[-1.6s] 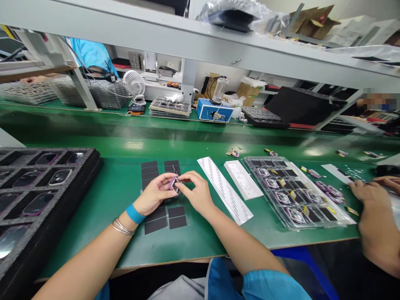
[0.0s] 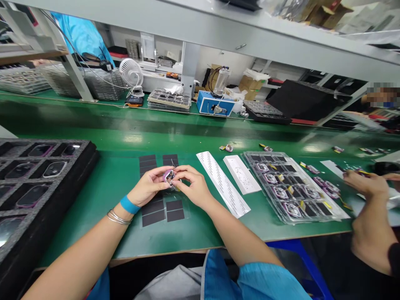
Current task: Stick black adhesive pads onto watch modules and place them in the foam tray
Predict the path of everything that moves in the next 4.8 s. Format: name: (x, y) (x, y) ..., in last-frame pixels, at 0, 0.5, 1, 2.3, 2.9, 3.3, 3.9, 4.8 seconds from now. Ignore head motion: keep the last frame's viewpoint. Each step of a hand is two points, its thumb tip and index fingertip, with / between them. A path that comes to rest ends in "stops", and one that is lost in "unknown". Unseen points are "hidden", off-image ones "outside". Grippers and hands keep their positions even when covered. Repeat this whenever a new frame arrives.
purple watch module with battery: (169, 177) (169, 176) (171, 175) (169, 175) (167, 176) (172, 187) (170, 190) (170, 190)
black adhesive pad: hidden hidden hidden hidden hidden hidden (178, 204) (190, 182)
left hand: (171, 185)/(173, 167) (171, 185)/(174, 168) (172, 180)/(173, 166) (171, 180)/(170, 168) (167, 177)/(169, 167) (176, 183)/(178, 179) (174, 186)/(174, 184) (174, 185)/(175, 183)
right hand: (174, 181)/(172, 182) (174, 182)/(172, 183) (178, 178)/(178, 179) (175, 178)/(174, 177) (181, 183)/(176, 176) (174, 177)/(170, 175) (185, 202)/(180, 201) (192, 181)/(192, 183)

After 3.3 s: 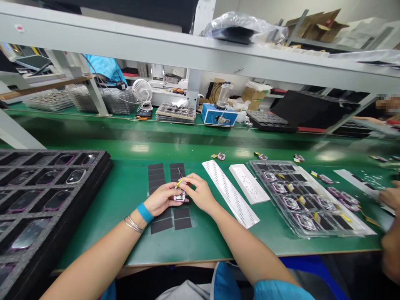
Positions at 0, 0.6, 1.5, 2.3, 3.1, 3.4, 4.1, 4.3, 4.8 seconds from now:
purple watch module with battery: (179, 195) (178, 198) (177, 199) (174, 193) (177, 193) (177, 192) (177, 186) (177, 186) (176, 179)
black adhesive pad: hidden (185, 213) (197, 189) (179, 190) hidden hidden hidden hidden hidden
left hand: (184, 191)/(185, 187) (182, 193)/(182, 192) (182, 192)/(182, 191) (182, 186)/(180, 186) (181, 188)/(180, 186) (183, 191)/(182, 186) (179, 186)/(182, 179) (181, 186)/(183, 181) (176, 182)/(179, 171)
right hand: (182, 185)/(177, 183) (192, 210)/(188, 209) (199, 189)/(199, 191) (178, 194)/(181, 187) (180, 185)/(181, 183) (181, 185)/(179, 184) (179, 191)/(179, 177) (177, 193)/(177, 179) (187, 178)/(188, 171)

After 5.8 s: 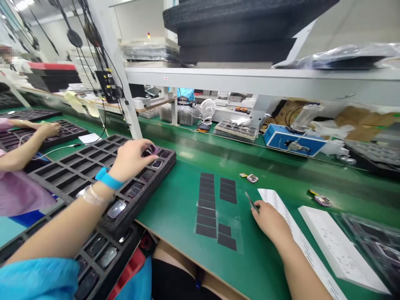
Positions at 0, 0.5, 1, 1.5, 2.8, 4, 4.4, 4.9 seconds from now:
purple watch module with battery: (252, 178) (252, 178) (254, 172) (246, 195) (245, 192) (244, 193) (244, 193) (249, 195)
metal tweezers: (251, 202) (260, 210) stops
right hand: (253, 208)/(253, 205) (266, 186)/(266, 183) (249, 179)/(249, 168) (242, 200)/(243, 194) (259, 198)/(258, 199) (245, 201)/(243, 200) (245, 201)/(239, 201) (248, 200)/(246, 199)

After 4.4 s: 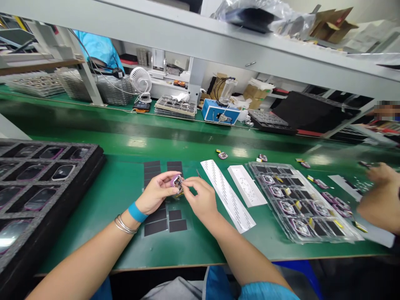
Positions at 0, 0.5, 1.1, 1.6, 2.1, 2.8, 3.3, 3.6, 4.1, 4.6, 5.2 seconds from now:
purple watch module with battery: (178, 183) (178, 187) (178, 190) (168, 177) (179, 190) (180, 194) (170, 200) (171, 201) (171, 203) (171, 189) (171, 193)
black adhesive pad: hidden hidden hidden hidden hidden hidden (176, 215) (176, 215) (178, 213) (179, 184) (175, 188)
left hand: (179, 190)/(179, 173) (178, 192)/(181, 177) (181, 196)/(183, 184) (169, 179)/(170, 169) (178, 191)/(181, 177) (183, 191)/(182, 186) (176, 196)/(177, 194) (177, 198)/(179, 195) (178, 200)/(179, 196) (176, 186)/(175, 183) (179, 187)/(177, 186)
right hand: (185, 184)/(180, 186) (186, 185)/(184, 185) (183, 188)/(179, 190) (177, 194)/(176, 182) (188, 186)/(184, 182) (184, 184)/(179, 181) (183, 210)/(180, 212) (180, 211)/(179, 211) (183, 215)/(179, 217) (179, 184)/(186, 183) (174, 193)/(179, 187)

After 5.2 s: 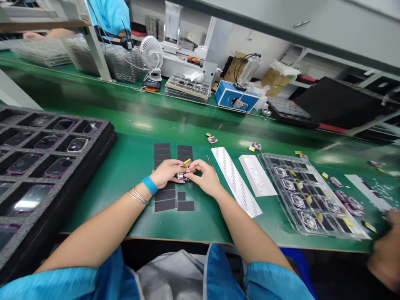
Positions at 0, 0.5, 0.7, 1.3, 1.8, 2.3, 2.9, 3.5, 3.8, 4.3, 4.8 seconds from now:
purple watch module with battery: (182, 175) (182, 173) (184, 174) (184, 168) (187, 167) (184, 161) (154, 182) (135, 166) (137, 165) (135, 164) (120, 190)
purple watch module with battery: (212, 140) (212, 140) (212, 140) (212, 140) (212, 140) (212, 140) (212, 140) (195, 137) (189, 133) (193, 142) (199, 166)
left hand: (190, 170)/(188, 169) (190, 169)/(189, 167) (190, 169)/(191, 166) (184, 167)/(191, 160) (192, 168)/(194, 162) (186, 162)/(188, 152) (160, 184)/(154, 168) (140, 168)/(133, 162) (142, 167)/(137, 161) (141, 169)/(132, 160) (127, 190)/(117, 187)
right hand: (186, 175)/(191, 170) (186, 172)/(191, 163) (191, 165)/(191, 163) (187, 170)/(181, 170) (187, 173)/(187, 158) (191, 166)/(195, 151) (193, 164)/(195, 155) (195, 135)/(199, 138) (187, 133)/(197, 132) (197, 146)/(199, 130) (198, 163)/(203, 146)

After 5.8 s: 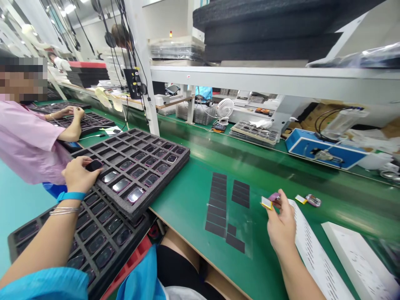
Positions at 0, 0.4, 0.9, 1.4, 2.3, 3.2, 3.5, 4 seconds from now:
purple watch module with battery: (275, 199) (275, 199) (274, 198) (274, 198) (276, 198) (246, 195) (240, 197) (239, 199)
left hand: (101, 166)/(93, 162) (103, 168)/(97, 162) (103, 168)/(98, 160) (105, 169)/(99, 162) (105, 170)/(98, 164) (246, 194)/(249, 190) (241, 195)/(244, 191) (241, 200)/(246, 189)
right hand: (266, 202)/(280, 189) (265, 201)/(279, 189) (266, 203)/(279, 189) (266, 203)/(277, 189) (267, 202)/(280, 189) (243, 201)/(248, 188) (242, 204)/(241, 199) (247, 203)/(246, 201)

